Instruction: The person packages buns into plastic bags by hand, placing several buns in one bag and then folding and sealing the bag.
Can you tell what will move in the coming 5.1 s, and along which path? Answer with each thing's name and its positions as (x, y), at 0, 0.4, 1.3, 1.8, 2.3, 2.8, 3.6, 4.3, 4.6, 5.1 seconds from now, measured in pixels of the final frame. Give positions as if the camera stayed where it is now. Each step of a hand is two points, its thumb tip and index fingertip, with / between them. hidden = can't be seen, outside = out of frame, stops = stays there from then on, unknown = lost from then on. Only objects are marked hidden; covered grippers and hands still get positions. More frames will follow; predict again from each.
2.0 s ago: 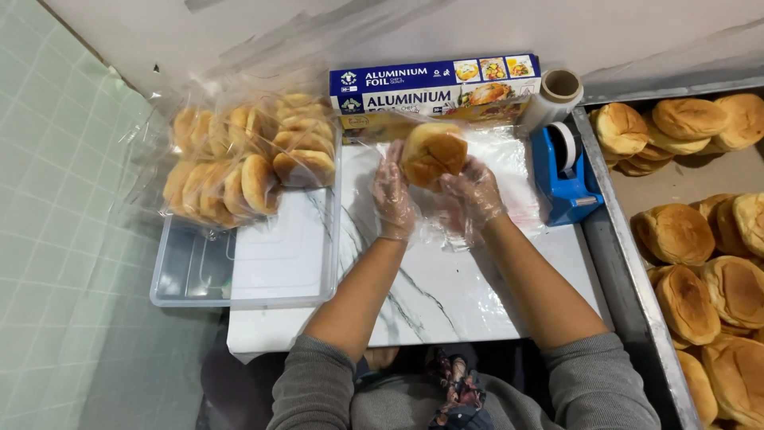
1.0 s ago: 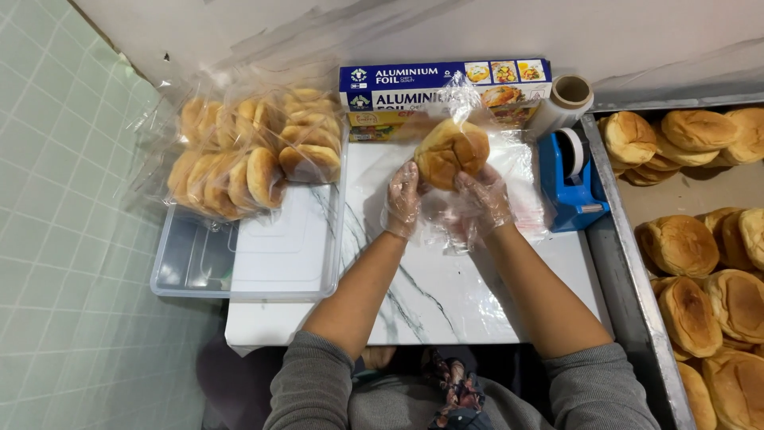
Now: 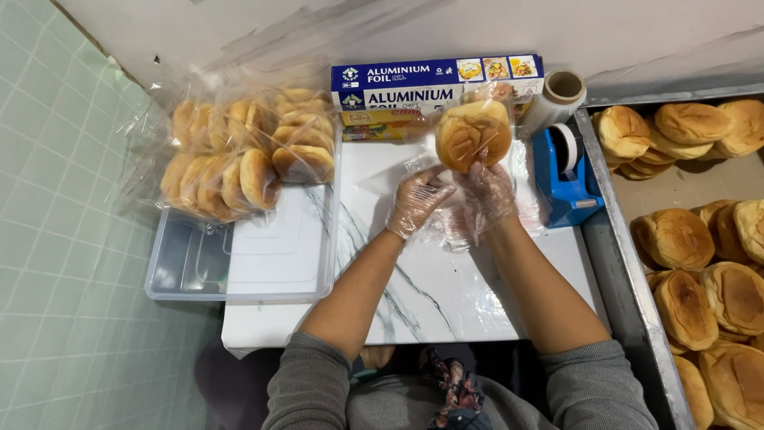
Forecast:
golden round bun: (473, 136) (475, 136) (445, 193) (446, 189) (424, 167) (429, 166) (443, 175) (452, 167) (456, 168) (376, 165)
clear plastic bag: (473, 134) (472, 150) (460, 195) (462, 192) (442, 155) (439, 151) (450, 159) (458, 153) (463, 148) (378, 146)
left hand: (463, 192)/(450, 167) (375, 158)/(393, 135) (410, 157)/(440, 156) (436, 172)/(434, 151) (391, 155)/(388, 137) (394, 160)/(390, 139) (408, 155)/(411, 155) (447, 182)/(413, 136) (451, 188)/(426, 135) (370, 186)/(346, 150)
right hand: (472, 160)/(478, 148) (484, 154)/(488, 150) (457, 206)/(453, 192) (473, 173)/(468, 166) (497, 153)/(509, 129) (425, 176)/(429, 159) (460, 187)/(462, 150) (464, 178)/(471, 145) (468, 178)/(474, 144) (482, 177)/(465, 146)

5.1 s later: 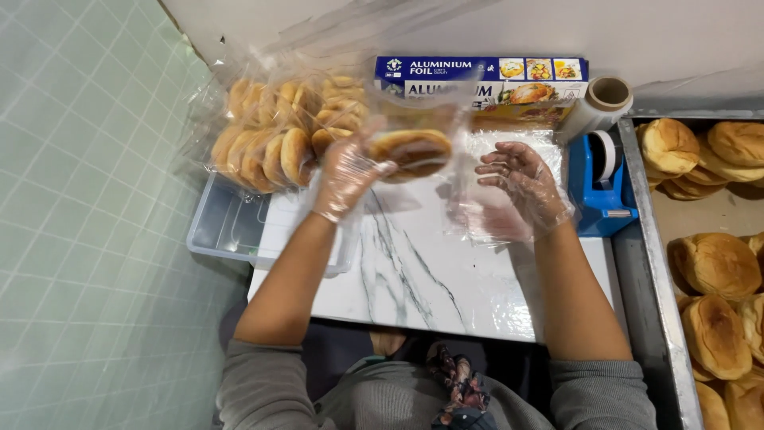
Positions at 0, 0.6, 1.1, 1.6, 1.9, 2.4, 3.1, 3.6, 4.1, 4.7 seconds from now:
golden round bun: (409, 153) (329, 170) (335, 166) (328, 178) (330, 171) (336, 162) stops
clear plastic bag: (414, 135) (332, 156) (336, 154) (330, 165) (332, 161) (337, 154) (338, 149) (339, 156) stops
left hand: (402, 172)/(383, 136) (325, 179)/(315, 161) (320, 172)/(306, 143) (327, 213)/(324, 205) (328, 213)/(332, 193) (352, 206)/(355, 191) (351, 191)/(358, 176) (314, 207)/(314, 190) (321, 213)/(319, 202) (446, 204)/(444, 190)
right hand: (513, 175)/(500, 144) (523, 165)/(502, 146) (523, 166)/(501, 148) (522, 165)/(502, 147) (521, 166)/(502, 148) (522, 164)/(503, 148) (521, 164)/(505, 147) (521, 165)/(504, 147) (516, 162)/(517, 150) (488, 212)/(489, 179)

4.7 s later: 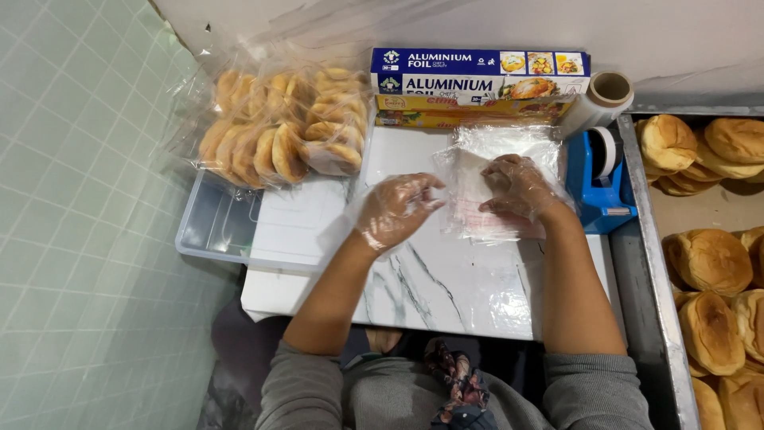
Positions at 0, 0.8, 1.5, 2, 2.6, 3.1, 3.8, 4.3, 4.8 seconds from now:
clear plastic bag: (489, 185) (486, 186) (489, 178) (492, 170) (491, 170) (489, 157) (489, 156) (484, 175) (479, 177)
left hand: (443, 202)/(442, 187) (474, 167)/(470, 155) (468, 159)/(464, 147) (460, 148)/(459, 143) (456, 145)/(460, 148) (462, 152)/(466, 152) (457, 148)/(460, 151) (459, 150)/(467, 156) (453, 146)/(458, 155)
right hand: (485, 208)/(485, 174) (496, 174)/(496, 176) (570, 134)/(522, 148) (514, 166)/(520, 158) (521, 155)/(541, 144) (498, 153)/(515, 135) (506, 161)/(512, 147) (506, 171)/(497, 153) (502, 175)/(490, 150)

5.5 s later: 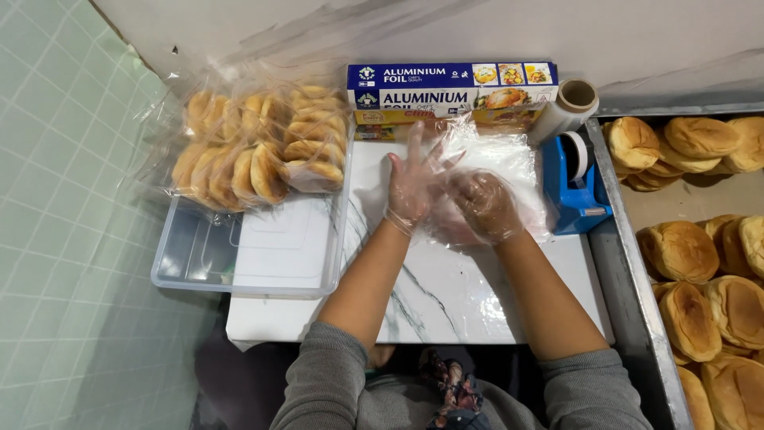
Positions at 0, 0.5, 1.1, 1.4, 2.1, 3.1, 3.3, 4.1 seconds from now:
clear plastic bag: (448, 167) (455, 161) (474, 149) (463, 154) (474, 158) (490, 149) (489, 159) (520, 168)
left hand: (385, 151)/(419, 121) (447, 168)/(459, 164) (478, 184)/(469, 158) (463, 184)/(456, 176) (443, 179)/(447, 190) (459, 188)/(451, 203) (446, 171)/(451, 174) (482, 196)/(469, 213)
right hand: (449, 189)/(448, 186) (461, 192)/(456, 184) (475, 175)/(473, 143) (451, 178)/(448, 160) (482, 187)/(475, 170) (474, 182)/(467, 144) (468, 182)/(458, 145) (483, 157)/(510, 124)

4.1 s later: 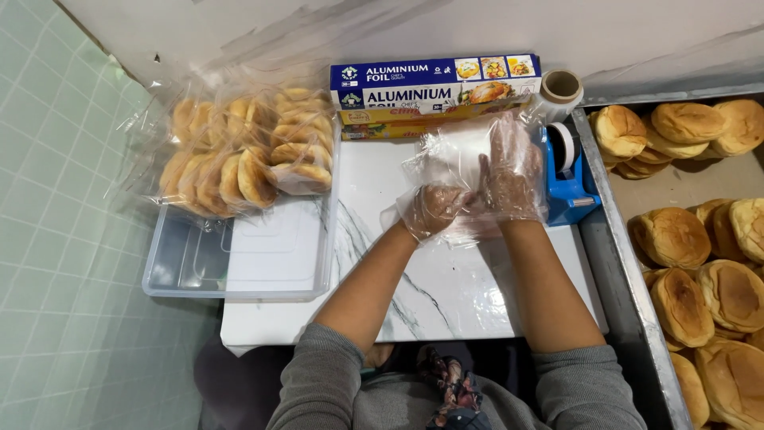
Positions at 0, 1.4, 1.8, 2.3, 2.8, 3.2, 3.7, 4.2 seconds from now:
clear plastic bag: (507, 161) (452, 178) (440, 184) stops
left hand: (471, 191)/(459, 209) (377, 152)/(414, 151) (369, 154)/(406, 150) (363, 157)/(397, 149) (362, 161)/(388, 151) (350, 166)/(378, 162) (357, 163)/(383, 156) (358, 166)/(384, 158)
right hand: (470, 152)/(496, 118) (430, 190)/(436, 149) (421, 198)/(419, 162) (432, 208)/(413, 177) (482, 207)/(460, 198) (679, 142)/(664, 119) (667, 236)/(663, 203) (674, 250)/(667, 209)

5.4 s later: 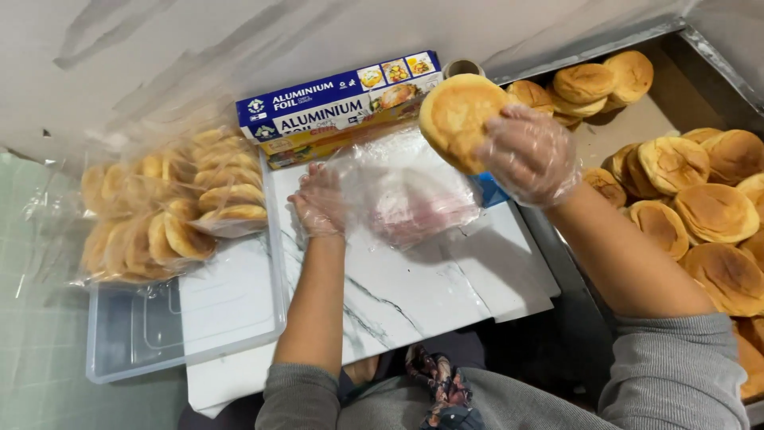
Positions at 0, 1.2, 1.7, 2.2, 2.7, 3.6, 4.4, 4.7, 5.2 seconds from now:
clear plastic bag: (376, 191) (368, 186) (357, 179) (350, 171) (372, 169) (380, 184) (380, 186) (386, 182) (391, 182)
golden round bun: (468, 122) (408, 163) (405, 172) (398, 159) (394, 172) (394, 178) (389, 188) (397, 178) (401, 178)
left hand: (285, 196)/(308, 180) (287, 196)/(298, 168) (270, 197)/(286, 168) (261, 202)/(271, 159) (288, 179)/(274, 155) (352, 169)/(345, 166) (354, 173)/(318, 141) (314, 166)/(319, 149) (363, 178)/(351, 157)
right hand: (477, 153)/(479, 148) (421, 165)/(426, 127) (415, 178)/(408, 147) (410, 165)/(413, 154) (393, 170)/(395, 158) (399, 189)/(397, 154) (380, 189)/(393, 152) (401, 179)/(414, 138) (390, 178)/(409, 144)

